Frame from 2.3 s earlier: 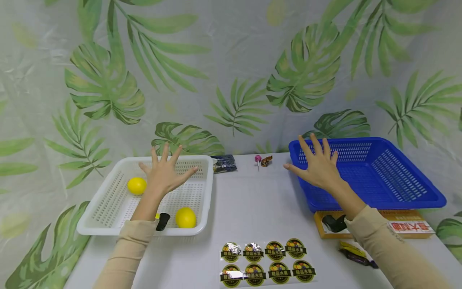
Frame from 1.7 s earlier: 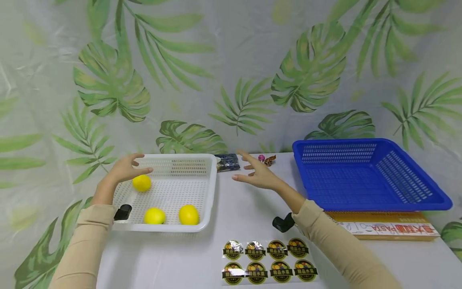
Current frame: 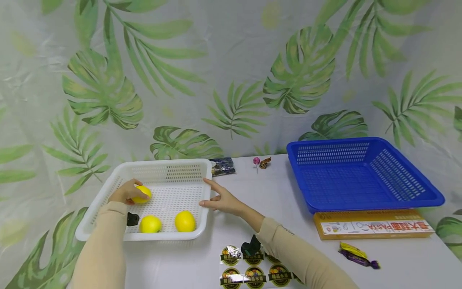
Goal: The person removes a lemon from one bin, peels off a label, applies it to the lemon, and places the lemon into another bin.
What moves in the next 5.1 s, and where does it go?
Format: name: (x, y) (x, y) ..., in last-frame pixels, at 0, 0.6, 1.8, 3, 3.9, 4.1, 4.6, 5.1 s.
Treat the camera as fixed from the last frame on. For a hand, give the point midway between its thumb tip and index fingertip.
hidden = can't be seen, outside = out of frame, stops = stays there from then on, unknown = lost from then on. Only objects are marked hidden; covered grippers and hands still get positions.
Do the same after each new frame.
yellow lemon: (142, 194) (144, 188) (166, 176) (252, 208) (253, 206) stops
left hand: (149, 191) (154, 185) (175, 176) (259, 207) (259, 205) (258, 203) stops
right hand: (207, 189) (207, 189) (244, 206) (274, 237) (274, 244) (273, 243) (267, 247) (267, 247)

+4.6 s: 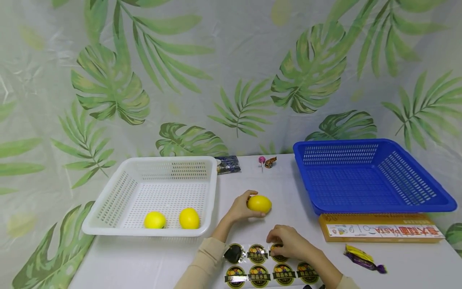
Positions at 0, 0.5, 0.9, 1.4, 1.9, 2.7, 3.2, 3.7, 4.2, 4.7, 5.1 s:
yellow lemon: (259, 205) (259, 203) (259, 204) (259, 204) (259, 204) (259, 204) (259, 204) (261, 188) (261, 182) stops
round black and gold label: (238, 250) (238, 250) (238, 250) (238, 250) (235, 255) (245, 227) (251, 201) (252, 189) (261, 181) stops
left hand: (263, 203) (263, 200) (250, 207) (238, 249) (237, 248) (244, 221) (248, 197) (250, 184) (258, 174) stops
right hand: (271, 247) (271, 247) (271, 248) (260, 251) (261, 251) (265, 223) (259, 203) (260, 188) (258, 183) stops

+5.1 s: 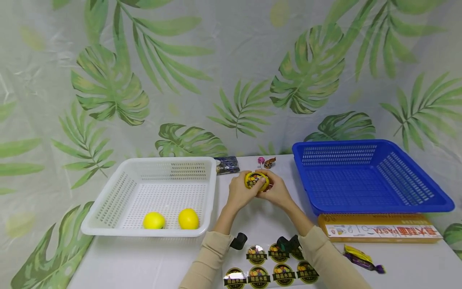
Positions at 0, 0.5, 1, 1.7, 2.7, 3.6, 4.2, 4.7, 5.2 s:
yellow lemon: (257, 181) (257, 184) (258, 183) (257, 181) (257, 185) (261, 184) (262, 186) (289, 176) (323, 149)
round black and gold label: (257, 181) (258, 183) (258, 183) (256, 181) (256, 184) (262, 184) (264, 186) (292, 174) (327, 147)
left hand: (260, 176) (263, 179) (255, 175) (246, 175) (259, 182) (251, 180) (246, 182) (265, 182) (294, 174)
right hand: (258, 182) (258, 184) (257, 184) (256, 182) (257, 186) (260, 185) (263, 187) (288, 177) (322, 153)

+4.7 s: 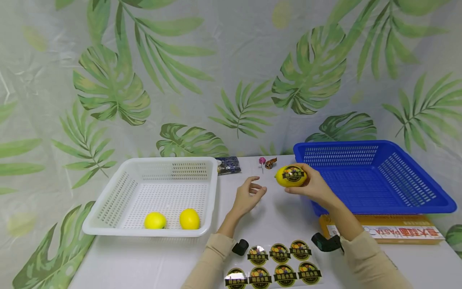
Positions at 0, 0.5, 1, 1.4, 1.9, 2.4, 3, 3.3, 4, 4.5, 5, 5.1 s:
yellow lemon: (291, 177) (324, 150) (322, 146) (320, 155) (316, 164) (313, 166) stops
round black and gold label: (293, 174) (329, 148) (327, 144) (322, 152) (317, 161) (314, 163) stops
left hand: (266, 182) (295, 174) (308, 175) (308, 175) (308, 175) (308, 175) (308, 176) (308, 175) (287, 177) (242, 184) (179, 191) (171, 193)
right hand: (290, 178) (323, 153) (322, 148) (320, 156) (317, 166) (318, 168) (322, 170) (327, 169) (317, 156) (283, 160) (241, 171) (234, 174)

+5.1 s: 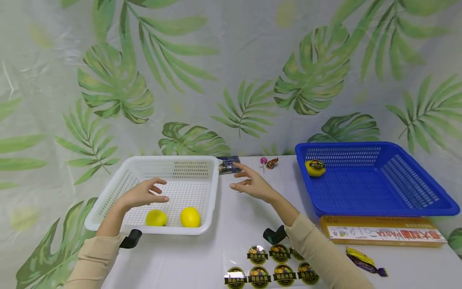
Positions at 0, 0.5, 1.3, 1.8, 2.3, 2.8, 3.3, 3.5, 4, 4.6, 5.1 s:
yellow lemon: (156, 218) (156, 218) (158, 219) (166, 210) (166, 215) (179, 203) (177, 188) (179, 188) (190, 185) (230, 202) (261, 212)
left hand: (172, 192) (159, 200) (164, 218) (176, 207) (175, 214) (187, 203) (186, 187) (187, 188) (199, 187) (238, 200) (267, 212)
right hand: (235, 174) (213, 187) (211, 190) (211, 190) (211, 190) (211, 190) (212, 190) (213, 189) (232, 199) (263, 222) (273, 242)

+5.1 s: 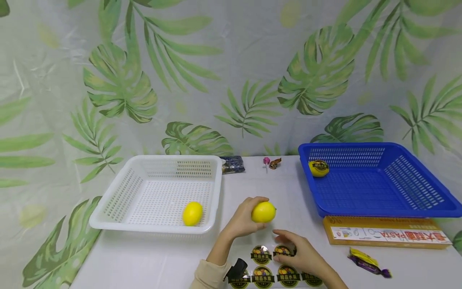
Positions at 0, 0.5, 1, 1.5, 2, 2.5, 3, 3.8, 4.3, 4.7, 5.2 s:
round black and gold label: (261, 254) (261, 254) (261, 254) (261, 254) (261, 254) (262, 256) (263, 250) (264, 254) (264, 251) (265, 251) (257, 225)
left hand: (270, 211) (272, 216) (272, 216) (263, 216) (253, 248) (255, 249) (263, 241) (268, 245) (267, 242) (266, 243) (254, 220)
right hand: (276, 241) (280, 248) (280, 248) (279, 249) (277, 250) (278, 253) (273, 242) (273, 242) (273, 240) (274, 242) (281, 231)

